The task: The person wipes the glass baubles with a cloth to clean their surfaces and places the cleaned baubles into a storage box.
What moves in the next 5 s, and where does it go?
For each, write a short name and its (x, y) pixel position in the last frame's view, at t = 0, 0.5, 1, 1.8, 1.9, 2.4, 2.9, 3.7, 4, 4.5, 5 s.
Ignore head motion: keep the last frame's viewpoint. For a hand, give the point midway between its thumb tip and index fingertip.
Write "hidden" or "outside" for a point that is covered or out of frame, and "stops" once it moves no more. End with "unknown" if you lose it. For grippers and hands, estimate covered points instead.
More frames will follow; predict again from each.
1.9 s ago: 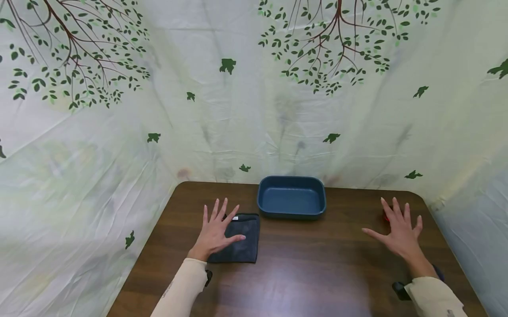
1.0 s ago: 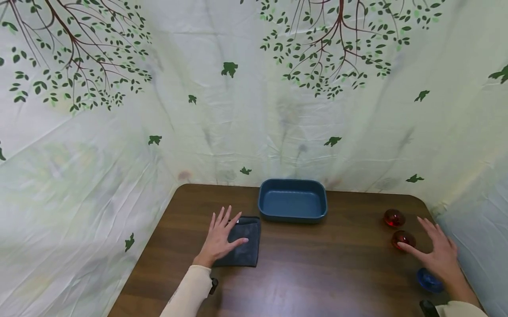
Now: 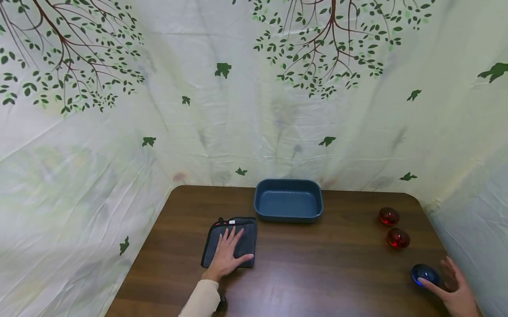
dark gray cloth: (237, 241) (237, 241) (237, 241) (229, 238) (230, 238) (228, 238) (226, 235) (231, 233) (236, 232) (245, 226) (253, 214)
blue glass bauble: (425, 276) (425, 276) (426, 277) (426, 277) (427, 278) (425, 278) (410, 273) (333, 242) (312, 233) (284, 226) (269, 219)
left hand: (240, 242) (241, 249) (242, 250) (239, 247) (239, 246) (233, 241) (223, 236) (222, 228) (227, 229) (237, 226) (247, 219)
right hand: (428, 263) (418, 268) (416, 268) (417, 268) (418, 268) (417, 270) (401, 265) (326, 238) (303, 230) (275, 223) (260, 217)

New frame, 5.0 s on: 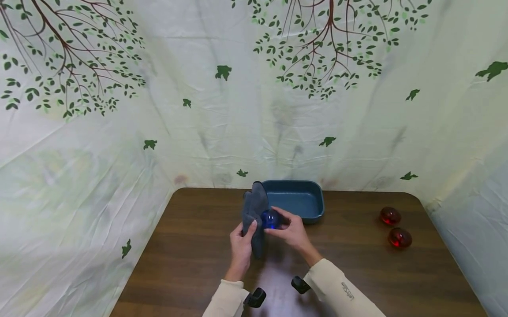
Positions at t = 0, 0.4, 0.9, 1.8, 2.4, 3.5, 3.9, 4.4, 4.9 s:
dark gray cloth: (255, 214) (259, 208) (263, 208) (264, 208) (263, 210) (267, 213) stops
left hand: (249, 220) (254, 211) (251, 205) (254, 209) (253, 208) (258, 212) stops

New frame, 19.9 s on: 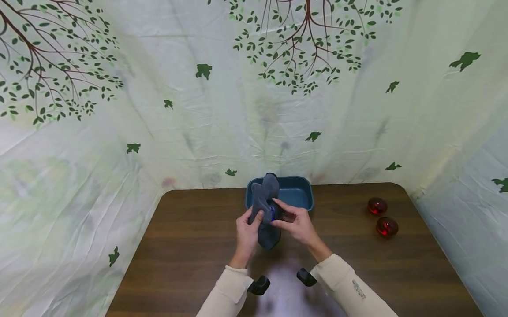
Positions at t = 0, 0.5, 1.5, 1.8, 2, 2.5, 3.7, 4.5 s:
blue glass bauble: (275, 210) (275, 204) (275, 199) (274, 204) (277, 202) (275, 204) stops
right hand: (266, 210) (266, 201) (266, 198) (265, 203) (268, 201) (266, 203) (271, 201) (269, 206)

